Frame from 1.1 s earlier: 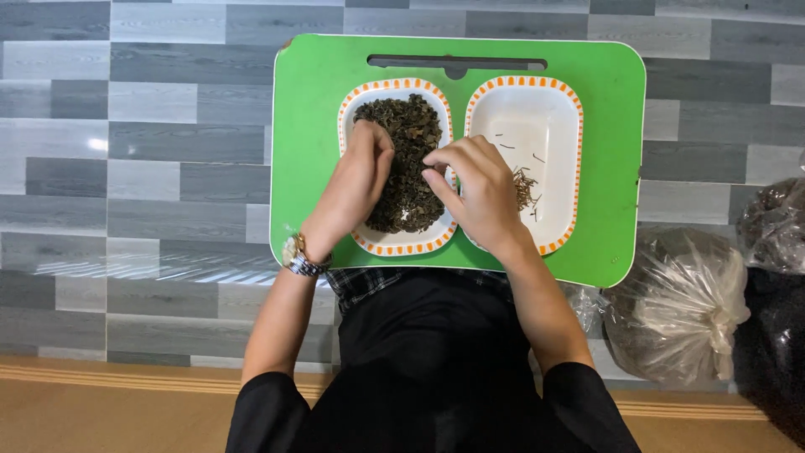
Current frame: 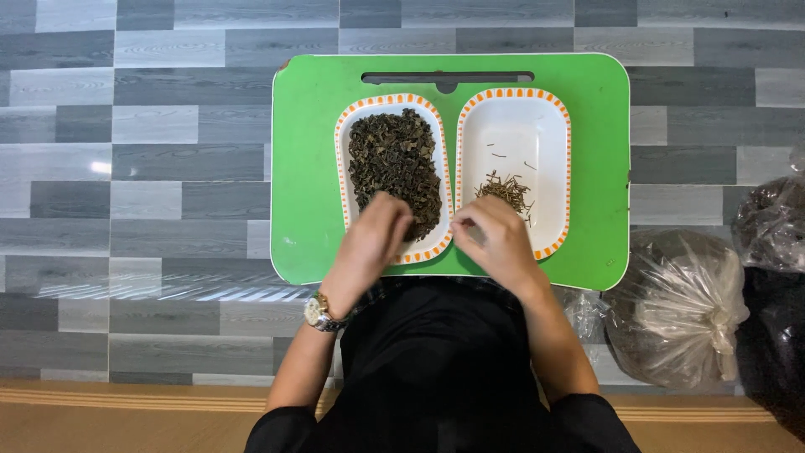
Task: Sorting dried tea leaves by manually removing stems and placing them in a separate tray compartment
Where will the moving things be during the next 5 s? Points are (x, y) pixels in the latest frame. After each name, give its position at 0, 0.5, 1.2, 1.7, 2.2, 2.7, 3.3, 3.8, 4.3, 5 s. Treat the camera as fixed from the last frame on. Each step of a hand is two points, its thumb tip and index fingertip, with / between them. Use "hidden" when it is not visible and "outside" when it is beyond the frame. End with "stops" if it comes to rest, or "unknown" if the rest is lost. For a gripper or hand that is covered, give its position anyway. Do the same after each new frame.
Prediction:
left hand: (410, 217)/(410, 216) (347, 186)/(341, 169) (355, 180)/(347, 161) (355, 179)/(347, 161) (353, 178)/(346, 160) (354, 179)/(346, 161) (355, 180)/(347, 163) (395, 193)/(386, 164) (403, 192)/(407, 181) (391, 214)/(386, 209)
right hand: (454, 222)/(455, 228) (508, 208)/(512, 212) (539, 191)/(571, 153) (538, 191)/(570, 152) (546, 191)/(570, 152) (545, 191)/(569, 151) (538, 189)/(568, 153) (549, 186)/(583, 146) (480, 201)/(484, 179) (432, 182)/(441, 180)

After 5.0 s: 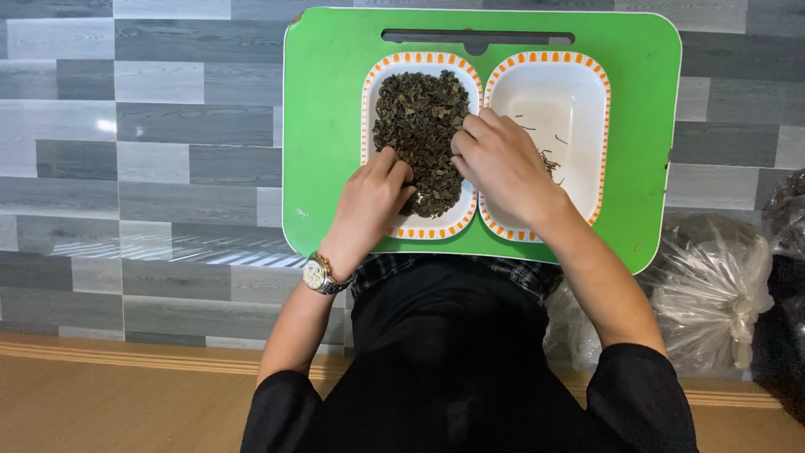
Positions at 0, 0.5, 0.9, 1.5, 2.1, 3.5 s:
left hand: (410, 189)/(405, 183) (404, 183)/(400, 182) (402, 197)/(402, 195) (399, 190)/(404, 196) (414, 184)/(415, 181) (544, 206)/(547, 203)
right hand: (457, 155)/(466, 153) (458, 160)/(463, 154) (459, 148)/(467, 143) (453, 182)/(461, 182) (458, 179)/(467, 186) (586, 199)/(591, 202)

